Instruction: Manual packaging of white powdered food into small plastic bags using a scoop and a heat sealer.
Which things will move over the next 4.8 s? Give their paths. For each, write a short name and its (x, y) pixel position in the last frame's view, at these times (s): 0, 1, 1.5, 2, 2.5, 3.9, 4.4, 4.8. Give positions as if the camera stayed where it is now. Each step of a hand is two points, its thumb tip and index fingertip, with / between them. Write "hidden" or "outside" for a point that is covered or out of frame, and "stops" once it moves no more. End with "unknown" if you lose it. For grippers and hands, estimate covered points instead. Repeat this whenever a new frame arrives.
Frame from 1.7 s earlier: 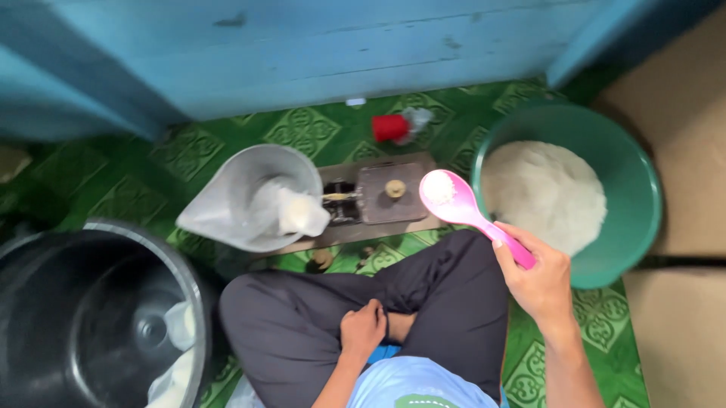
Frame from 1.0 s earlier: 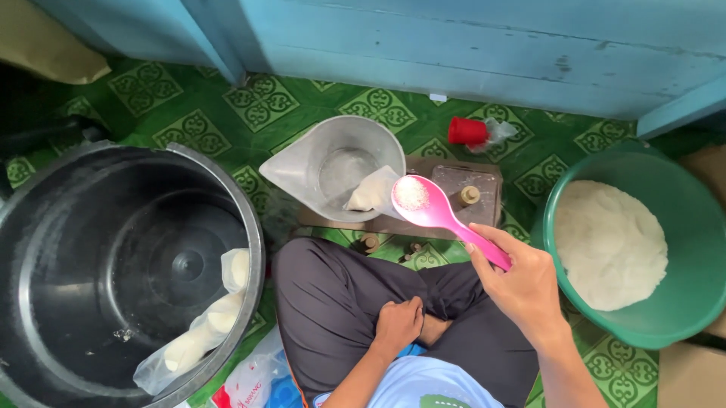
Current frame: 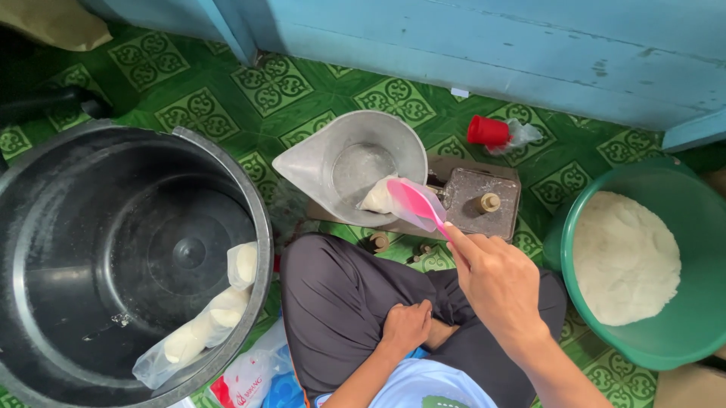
pink plastic scoop: (427, 211) (580, 233) (622, 276) (591, 272) hidden hidden hidden hidden
left hand: (426, 312)/(425, 310) (437, 313)/(435, 312) (437, 311)/(436, 307) (434, 319)/(436, 312) (366, 353)/(369, 349) outside outside (159, 366)/(110, 356)
right hand: (459, 244)/(450, 224) (605, 283)/(615, 259) (627, 299)/(632, 280) (582, 277)/(585, 273) (492, 286)/(489, 268) (243, 388)/(202, 384) (226, 391)/(192, 365) (226, 384)/(191, 368)

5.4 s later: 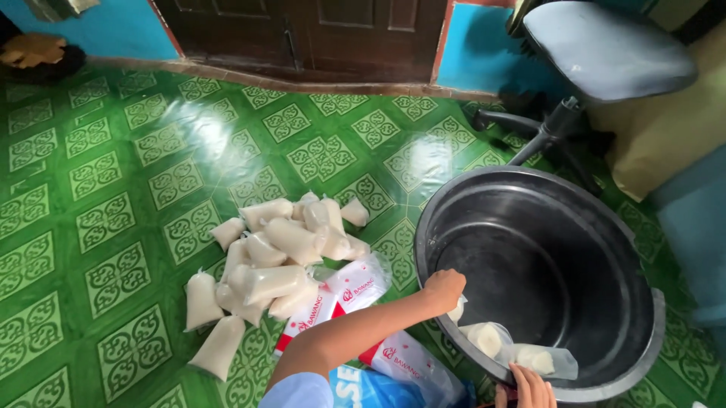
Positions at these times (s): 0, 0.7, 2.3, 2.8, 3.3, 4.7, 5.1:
left hand: (449, 294)/(451, 294) (399, 258)/(400, 242) (301, 270)/(306, 239) (317, 296)/(306, 273) (316, 296)/(303, 268) outside outside
right hand: (495, 393)/(509, 369) (507, 405)/(520, 376) unknown

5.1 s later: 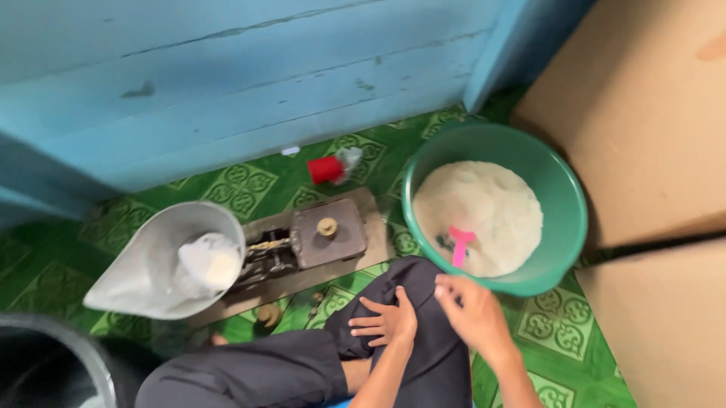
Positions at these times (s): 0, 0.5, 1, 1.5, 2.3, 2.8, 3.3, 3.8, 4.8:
pink plastic scoop: (461, 244) (454, 241) (470, 236) (488, 231) (443, 247) (328, 282) (245, 279) (191, 295) (393, 227)
left hand: (398, 288)/(360, 301) (386, 291)/(356, 304) (383, 295)/(355, 302) (383, 292)/(357, 298) (401, 292)/(370, 291) (362, 365)/(358, 337) (353, 366)/(351, 340) (352, 364)/(348, 339) (391, 297)/(369, 296)
right hand: (442, 293)/(441, 283) (450, 238)/(453, 253) (472, 250)/(472, 261) (509, 260)/(499, 262) (475, 273)/(478, 259) (359, 305)/(360, 280) (273, 298)/(271, 275) (224, 307)/(210, 298) (420, 259)/(426, 238)

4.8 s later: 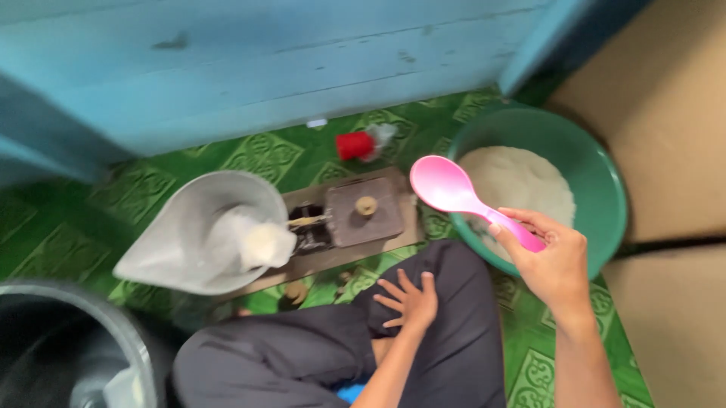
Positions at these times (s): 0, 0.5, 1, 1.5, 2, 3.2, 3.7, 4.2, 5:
pink plastic scoop: (465, 199) (510, 225) (488, 226) (521, 219) (527, 233) (335, 261) (274, 265) (247, 265) (479, 206)
left hand: (426, 276)/(400, 274) (414, 278)/(397, 274) (409, 282)/(395, 274) (408, 282)/(394, 275) (413, 279)/(395, 274) (398, 343)/(390, 307) (396, 345)/(389, 307) (396, 345)/(389, 305) (445, 303)/(410, 281)
right hand: (498, 234)/(504, 212) (529, 242)/(532, 239) (508, 238)/(507, 241) (538, 244)/(542, 239) (541, 265)/(545, 258) (378, 289)/(377, 262) (316, 287)/(310, 263) (297, 283)/(282, 270) (505, 245)/(512, 231)

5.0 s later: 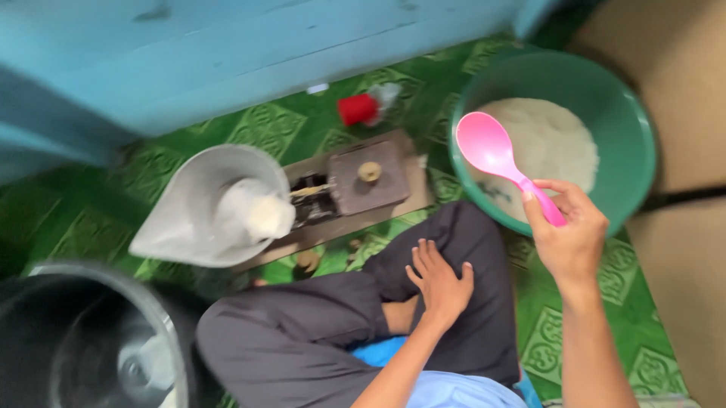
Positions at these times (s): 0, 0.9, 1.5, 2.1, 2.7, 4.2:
pink plastic scoop: (501, 162) (522, 209) (524, 192) (547, 203) (500, 198) (305, 223)
left hand: (465, 267)/(429, 246) (456, 257)/(434, 235) (452, 259)/(431, 235) (452, 255)/(430, 233) (456, 259)/(433, 237) (415, 310)/(408, 269)
right hand: (530, 203)/(537, 188) (551, 215)/(553, 212) (552, 202)/(554, 198) (574, 228)/(581, 218) (541, 227)/(548, 204) (309, 245)/(298, 228)

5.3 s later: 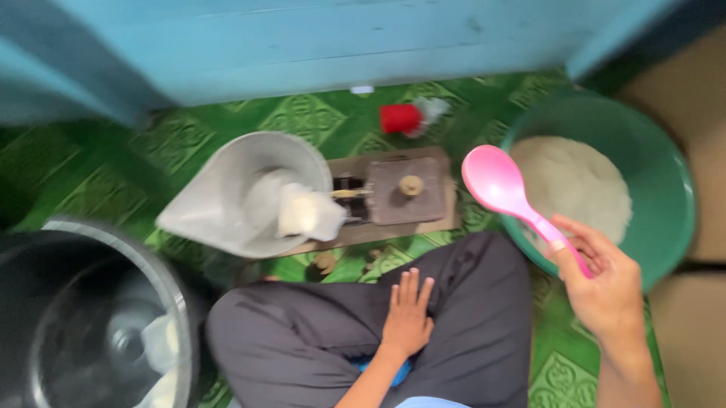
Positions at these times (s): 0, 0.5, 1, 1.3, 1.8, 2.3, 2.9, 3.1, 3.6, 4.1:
pink plastic scoop: (513, 199) (544, 230) (534, 220) (534, 242) stops
open clear plastic bag of white powder: (307, 213) (307, 213) (307, 213) (307, 213) (307, 213) (284, 230) (338, 226) stops
left hand: (427, 319)/(427, 278) (427, 322)/(422, 281) (426, 321)/(422, 281) (432, 328)/(432, 285) (332, 357)/(342, 353) (139, 254)/(138, 247) (229, 229)/(231, 220) (231, 230)/(231, 223) (225, 229)/(225, 225) (218, 231)/(217, 225)
right hand: (556, 252)/(555, 223) (556, 242)/(548, 229) (543, 225)/(556, 216) (475, 283)/(473, 272) (398, 288)/(401, 268) (381, 287)/(378, 280) stops

